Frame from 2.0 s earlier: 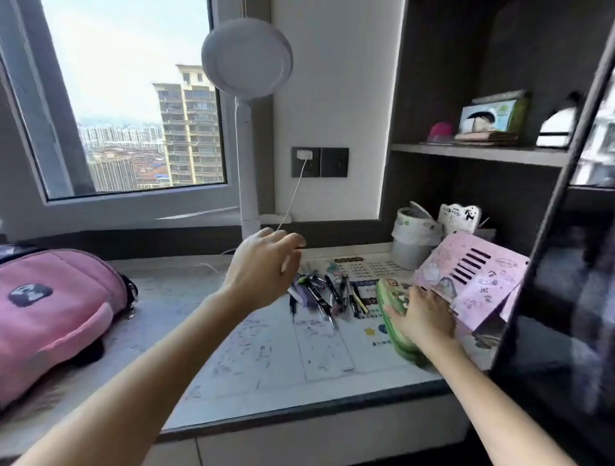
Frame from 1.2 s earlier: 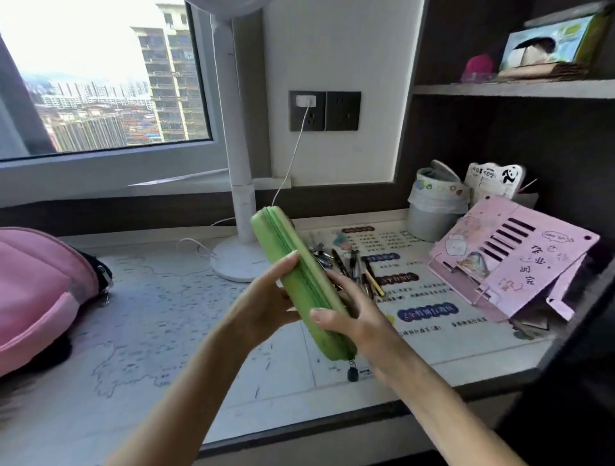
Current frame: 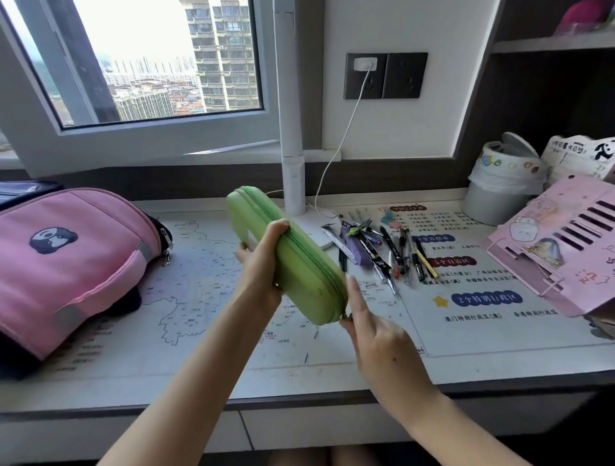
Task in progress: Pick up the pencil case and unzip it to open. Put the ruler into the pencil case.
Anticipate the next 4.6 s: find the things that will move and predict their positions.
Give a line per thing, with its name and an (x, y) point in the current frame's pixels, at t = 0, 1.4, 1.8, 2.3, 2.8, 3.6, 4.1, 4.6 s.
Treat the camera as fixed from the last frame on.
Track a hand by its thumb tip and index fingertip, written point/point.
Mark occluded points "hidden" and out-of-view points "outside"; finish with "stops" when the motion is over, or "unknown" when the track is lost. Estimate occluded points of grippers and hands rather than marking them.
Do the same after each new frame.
green pencil case: (286, 255) (313, 268) (313, 313) (317, 324) (314, 334) (316, 324) stops
left hand: (288, 223)/(267, 236) (340, 271)/(318, 240) (277, 310)/(257, 254) (270, 348)/(259, 268) (266, 370)/(260, 276) (263, 372)/(254, 306) (293, 276)/(295, 274) (277, 279)/(311, 261)
right hand: (340, 328)/(343, 280) (303, 311)/(322, 238) (345, 363)/(323, 291) (358, 358)/(320, 300) (346, 300)/(334, 280) (342, 255)/(340, 252) (410, 268)/(411, 266) (376, 248)/(385, 233)

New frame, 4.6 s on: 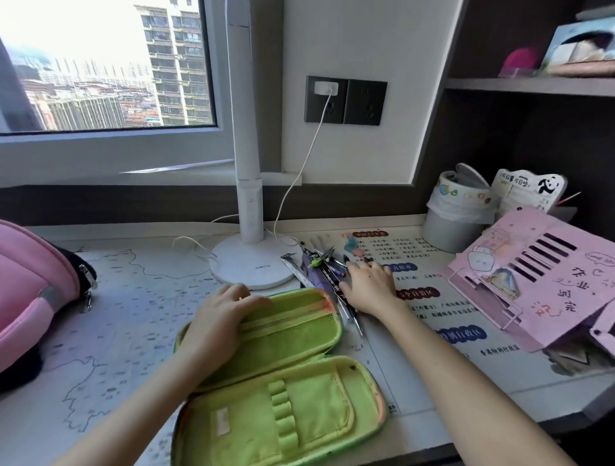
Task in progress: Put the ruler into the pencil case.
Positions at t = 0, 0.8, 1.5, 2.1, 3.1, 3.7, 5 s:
green pencil case: (274, 375) (237, 363) (237, 360) (245, 352) (240, 355) (242, 356) (243, 359)
long clear ruler: hidden hidden (330, 241) (309, 306) (303, 333) (237, 407) (236, 418)
left hand: (228, 325)/(268, 303) (196, 310)/(231, 297) (183, 315)/(218, 304) (223, 434)/(232, 391) (197, 369)/(189, 373) (183, 334)/(186, 347) (191, 334)/(183, 319)
right hand: (340, 280)/(348, 264) (336, 273)/(348, 252) (351, 252)/(361, 267) (341, 328)/(329, 314) (336, 370)/(329, 350) (281, 367)/(276, 366) (357, 303)/(362, 291)

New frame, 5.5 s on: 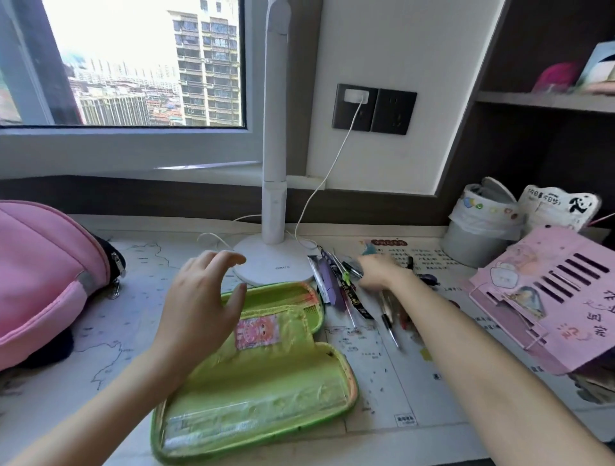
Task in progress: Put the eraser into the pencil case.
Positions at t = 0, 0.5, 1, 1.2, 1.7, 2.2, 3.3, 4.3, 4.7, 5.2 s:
clear plastic protractor: (352, 267) (356, 261) (362, 282) (286, 374) (262, 401) (272, 409) (272, 409) (272, 409) (272, 409) hidden
clear set square: hidden hidden hidden hidden (347, 264) (347, 264) (358, 250) (269, 391) (257, 404) hidden
left hand: (242, 286)/(241, 263) (278, 277)/(282, 262) (269, 288)/(276, 275) (230, 310)/(240, 298) (243, 377)/(252, 366) (252, 314)/(263, 311) (309, 275)/(314, 274) (252, 328)/(251, 310) (248, 329)/(237, 311) (262, 422)/(248, 387)
right hand: (358, 280)/(354, 263) (386, 267)/(378, 259) (362, 310)/(361, 307) (294, 370)/(294, 365) (287, 374)/(273, 367) (352, 293)/(346, 288) (355, 273)/(355, 258) (290, 370)/(295, 370) (277, 385)/(270, 378) (312, 365)/(309, 358)

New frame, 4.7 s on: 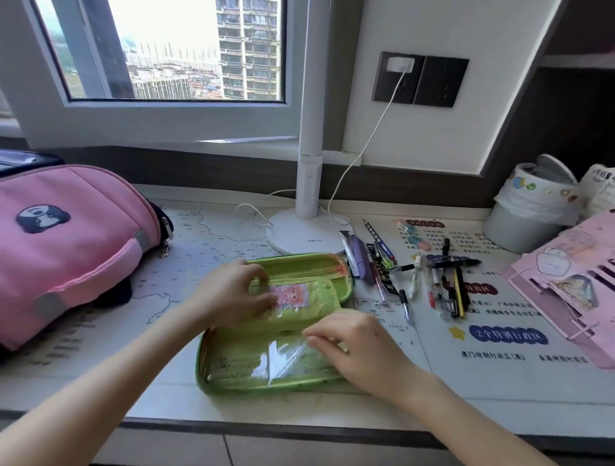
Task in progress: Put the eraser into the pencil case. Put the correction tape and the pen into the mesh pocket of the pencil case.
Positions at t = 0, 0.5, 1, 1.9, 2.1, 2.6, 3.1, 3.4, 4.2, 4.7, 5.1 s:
green pencil case: (281, 322) (288, 319) (287, 322) (290, 322) (291, 326) (280, 336) (283, 338) (290, 338) stops
purple case and black refill pack bunch: (357, 257) (357, 257) (357, 257) (357, 257) (357, 257) (347, 243) (374, 255) (343, 237) (271, 243) (277, 288) (282, 301)
left hand: (280, 291)/(271, 275) (291, 371)/(278, 341) (251, 380)/(272, 360) (215, 271)/(217, 265) (216, 271)/(220, 262) (224, 273)/(228, 257) (262, 301)/(255, 293) (262, 304)/(258, 296) (265, 281)/(253, 287) (264, 276)/(255, 284) (262, 281)/(257, 288)
right hand: (305, 340)/(299, 335) (339, 327)/(336, 320) (331, 350)/(327, 344) (265, 284)/(268, 292) (346, 274)/(353, 286) (340, 260)/(352, 238) (368, 255)/(374, 253) (340, 245)/(338, 225) (274, 259)/(279, 235) (281, 280)/(272, 279) (289, 267)/(273, 260)

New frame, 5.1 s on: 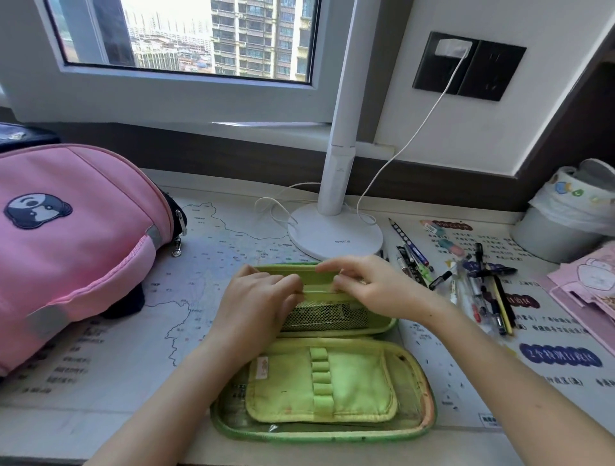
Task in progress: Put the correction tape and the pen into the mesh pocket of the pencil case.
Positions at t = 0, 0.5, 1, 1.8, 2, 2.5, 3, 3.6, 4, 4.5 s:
thin black pen: hidden (386, 259) (397, 247) (334, 268) hidden hidden hidden hidden hidden hidden
clear pen with green grip: (425, 273) hidden hidden hidden hidden (427, 268) (421, 249) (337, 290) (328, 276) (311, 285)
left hand: (303, 293)/(294, 299) (301, 293)/(294, 292) (303, 295)/(297, 295) (301, 291)/(297, 294) (298, 290)/(295, 293) (327, 278)/(332, 273) (303, 289)/(301, 288) (306, 280)/(301, 279) (292, 263)/(293, 263) (298, 264)/(297, 266)
right hand: (331, 277)/(312, 268) (369, 266)/(394, 272) (391, 249)/(406, 266) (328, 265)/(324, 268) (421, 259)/(413, 259) (421, 263)/(431, 265) (431, 254)/(434, 262) (362, 288)/(360, 287) (358, 278)/(352, 271) (336, 289)/(338, 288)

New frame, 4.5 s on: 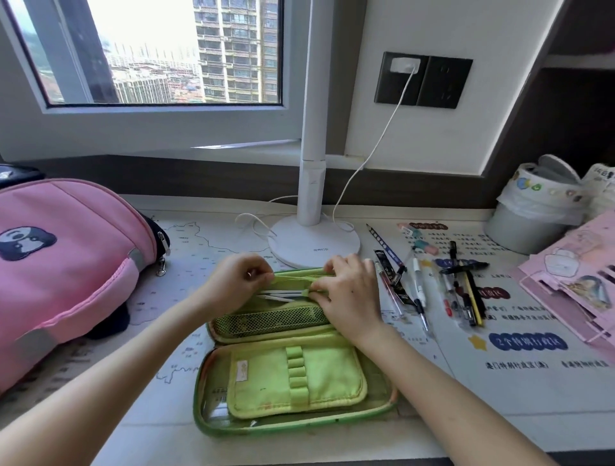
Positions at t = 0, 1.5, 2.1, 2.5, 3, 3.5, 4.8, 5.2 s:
green pencil case: (293, 346) (296, 344) (292, 344) (294, 343) (293, 343) (296, 343) (299, 342) (305, 337)
flat black refill packet: (393, 278) (308, 278) (300, 297) (307, 294) hidden hidden hidden hidden
left hand: (274, 274)/(273, 276) (277, 298)/(276, 300) (267, 292)/(270, 295) (311, 296)/(309, 291) (327, 295)/(313, 297) (324, 293)/(322, 291) (348, 276)/(345, 287) (310, 279)/(303, 304)
right hand: (312, 295)/(314, 293) (331, 259)/(328, 266) (311, 280)/(303, 282) (352, 292)/(329, 286) (350, 291)/(329, 285) (340, 290)/(346, 281) (353, 268)/(355, 257) (366, 272)/(360, 267)

